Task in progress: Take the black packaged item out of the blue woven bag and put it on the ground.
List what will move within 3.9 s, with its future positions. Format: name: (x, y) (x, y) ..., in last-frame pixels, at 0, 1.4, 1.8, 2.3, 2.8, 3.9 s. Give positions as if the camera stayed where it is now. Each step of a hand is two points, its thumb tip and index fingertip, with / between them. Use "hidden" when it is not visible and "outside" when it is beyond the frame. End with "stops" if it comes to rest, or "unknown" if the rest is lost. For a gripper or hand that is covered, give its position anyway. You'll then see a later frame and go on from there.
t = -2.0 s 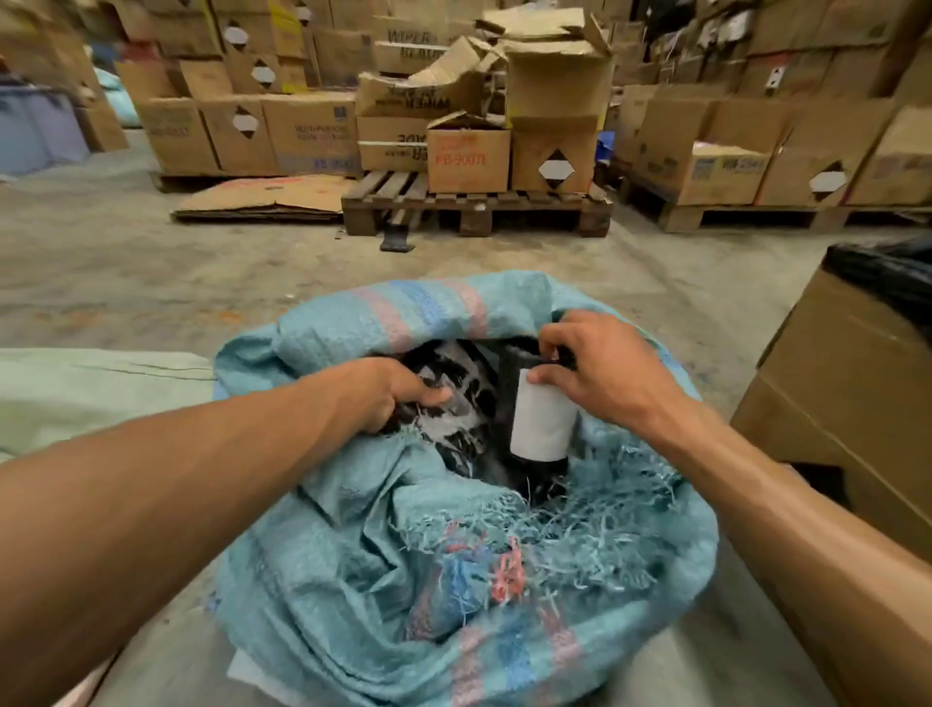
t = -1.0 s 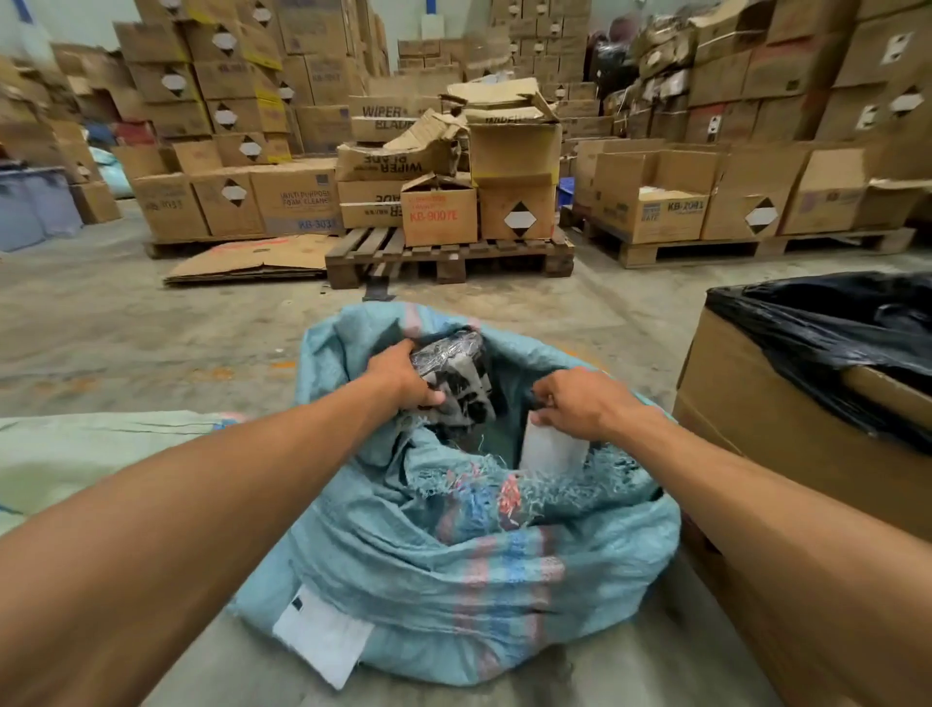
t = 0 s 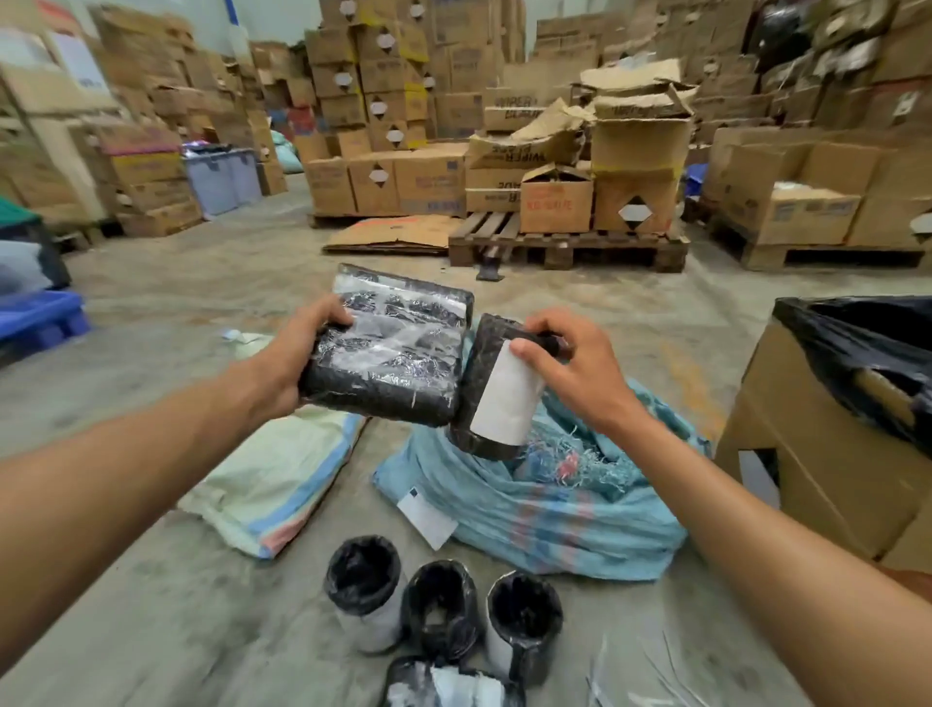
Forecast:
flat black wrapped package: (387, 344) outside outside stops
black wrapped tube with white label: (499, 388) (433, 544) (450, 537) (437, 554) (432, 546) (432, 546)
left hand: (356, 321)/(377, 328) (289, 688)/(305, 658) (321, 685)/(336, 632) (326, 645)/(332, 565) (388, 435)/(411, 432) (507, 452)/(514, 438)
right hand: (516, 342)/(525, 345) (406, 534)/(426, 532) (416, 539)/(437, 535) (391, 581)/(409, 526) (519, 407)/(531, 396) (571, 455)/(565, 435)

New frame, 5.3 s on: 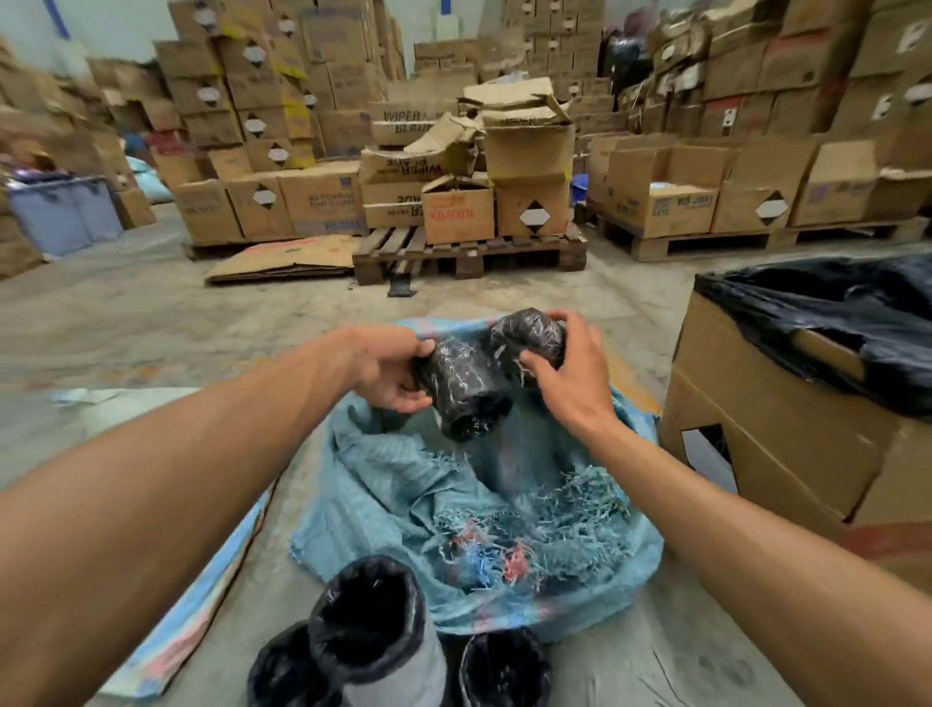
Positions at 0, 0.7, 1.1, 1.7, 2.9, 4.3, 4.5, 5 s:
blue woven bag: (488, 488) (488, 488) (488, 488) (488, 488) (495, 490) (501, 505) (502, 501) (502, 512)
short black wrapped tube: (465, 388) outside outside outside hidden hidden hidden hidden
rounded black wrapped bundle: (526, 344) (388, 692) outside outside hidden hidden hidden hidden
left hand: (437, 352)/(438, 366) outside/(194, 616) outside outside (493, 491)/(466, 493) (436, 528)/(420, 518) (413, 501)/(408, 499) (434, 494)/(424, 509)
right hand: (523, 350)/(545, 316) (391, 674)/(393, 603) outside outside (532, 430)/(529, 453) (547, 446)/(527, 443) (521, 452)/(508, 455) (511, 478)/(513, 485)

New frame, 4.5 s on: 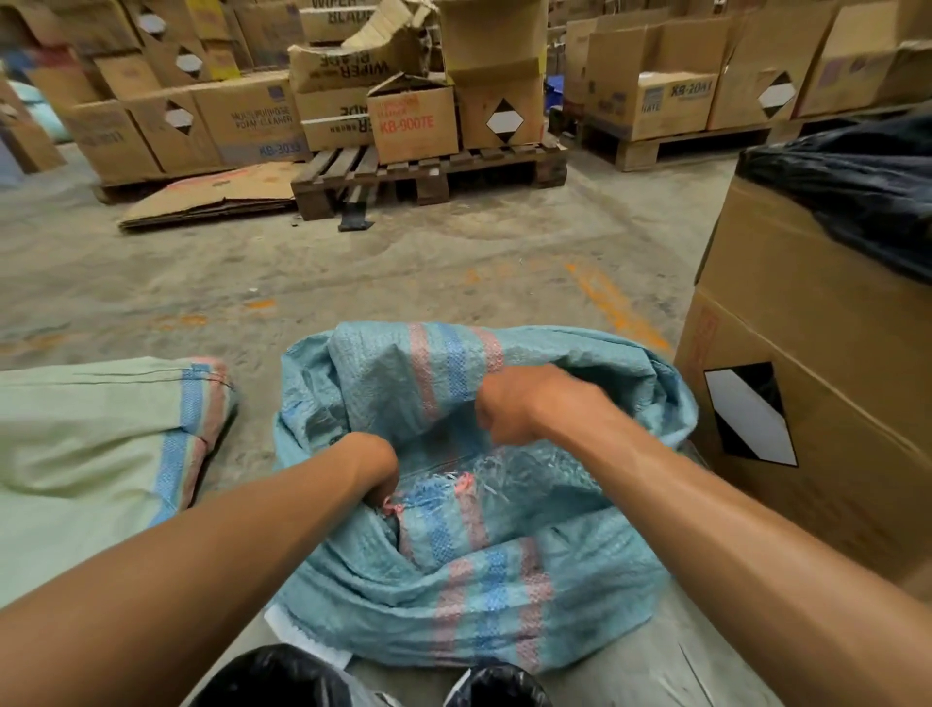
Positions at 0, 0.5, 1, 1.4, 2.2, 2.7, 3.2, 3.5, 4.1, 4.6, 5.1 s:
blue woven bag: (481, 496) (482, 500) (479, 494) (459, 491) stops
short black wrapped tube with label: hidden hidden (446, 431) (479, 433) (497, 433) (482, 452) (475, 445) (489, 425) (519, 401) (500, 354) outside
small oblong black wrapped bundle: hidden hidden hidden hidden hidden hidden (382, 440) (433, 421) (462, 366) (205, 326) outside
left hand: (366, 492)/(362, 488) (393, 481)/(383, 500) (425, 430)/(425, 408) (416, 429)/(417, 432) (362, 478)/(348, 477) (348, 466)/(338, 454) (391, 436)/(397, 373) (434, 424)/(438, 399) (447, 338)/(455, 357) (144, 283)/(232, 310) outside
right hand: (503, 422)/(487, 424) (492, 451)/(495, 459) (495, 389)/(487, 396) (479, 477)/(495, 419) (504, 473)/(514, 393) (502, 482)/(483, 415) (493, 480)/(484, 405) (501, 464)/(496, 390) (552, 427)/(518, 363) (462, 406)/(507, 330) unknown

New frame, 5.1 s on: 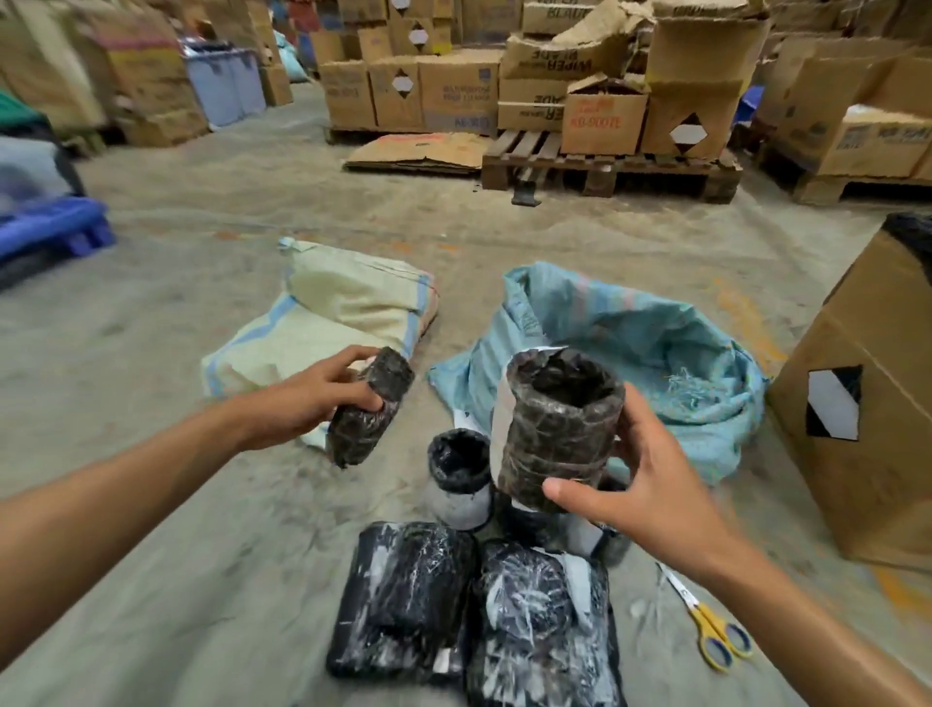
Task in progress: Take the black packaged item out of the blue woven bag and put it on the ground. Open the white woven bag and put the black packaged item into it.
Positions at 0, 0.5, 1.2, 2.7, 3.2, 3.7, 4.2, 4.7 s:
blue woven bag: (619, 364) (619, 364) (619, 364) (608, 405) (656, 343) (628, 427) (624, 417) (619, 389)
short black wrapped tube with label: (555, 429) (346, 422) (386, 484) hidden (401, 453) stops
small oblong black wrapped bundle: (368, 407) (322, 504) (327, 560) hidden hidden hidden hidden hidden
left hand: (379, 407)/(398, 364) (334, 543)/(320, 473) (324, 601)/(325, 510) (540, 352)/(535, 349) (583, 274)/(581, 302) (575, 366)/(528, 335) (573, 345)/(561, 344) (563, 288)/(534, 282)
right hand: (538, 485)/(564, 384) (333, 470)/(359, 398) (396, 518)/(411, 472) (698, 391)/(724, 386) (781, 327)/(790, 298) (696, 446)/(683, 382) (674, 420)/(699, 389) (620, 310)/(631, 284)

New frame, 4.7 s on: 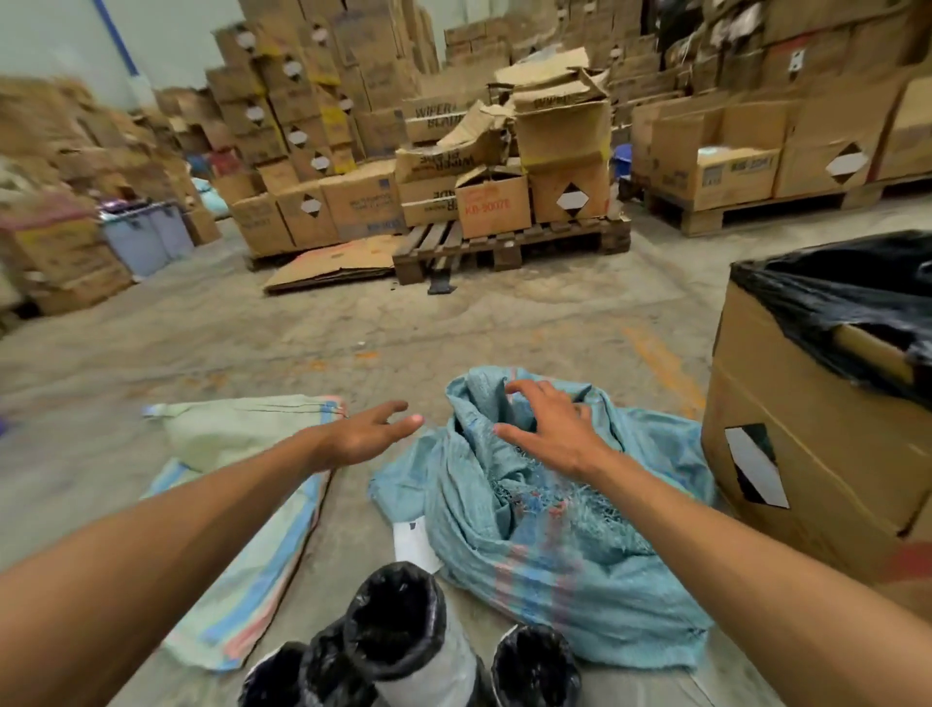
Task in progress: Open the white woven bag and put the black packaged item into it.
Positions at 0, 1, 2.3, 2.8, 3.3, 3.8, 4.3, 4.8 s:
white woven bag with blue stripes: (248, 518) (219, 527) (101, 488) (107, 475) (116, 513) (96, 503) (117, 524) (118, 524)
left hand: (426, 416)/(408, 406) (130, 563)/(126, 551) outside outside/(15, 415) outside outside outside outside
right hand: (494, 426)/(505, 389) (133, 628)/(175, 544) (52, 445)/(100, 417) (18, 342)/(35, 345) (67, 423)/(78, 407) (2, 333)/(7, 315) (106, 502)/(134, 483) (125, 428)/(120, 377)

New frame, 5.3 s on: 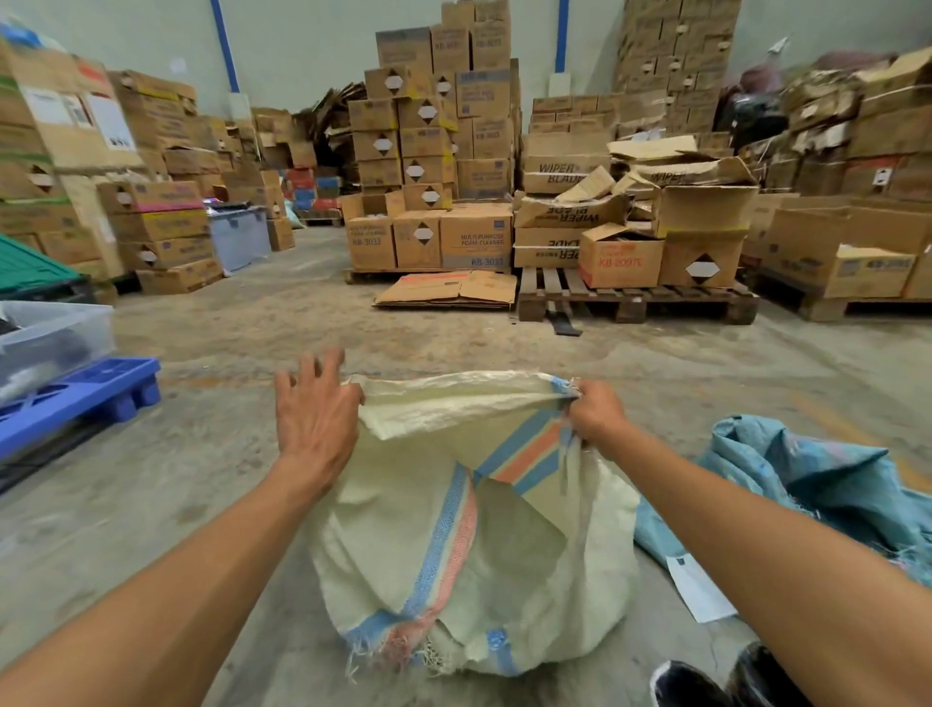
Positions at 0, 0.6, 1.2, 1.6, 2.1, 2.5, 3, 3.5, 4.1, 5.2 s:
white woven bag with blue stripes: (473, 518) (451, 529) (471, 517) (465, 535) (445, 445) (464, 498) (480, 506) (507, 498) (517, 473) (526, 458)
left hand: (337, 414)/(352, 404) (364, 458)/(370, 475) (362, 349)/(360, 340) (333, 406)/(343, 405) (266, 396)/(247, 382) (329, 407)/(344, 431) (332, 438)/(325, 434) (321, 427)/(328, 431) (326, 409)/(312, 403) (356, 405)/(346, 400)
right hand: (576, 409)/(556, 404) (575, 408)/(573, 399) (502, 584)/(515, 523) (573, 520)/(562, 515) (560, 343)/(563, 292) (644, 374)/(628, 379) (653, 407)/(638, 399) (706, 412)/(688, 422) (761, 408)/(742, 410) (704, 399)/(687, 399)

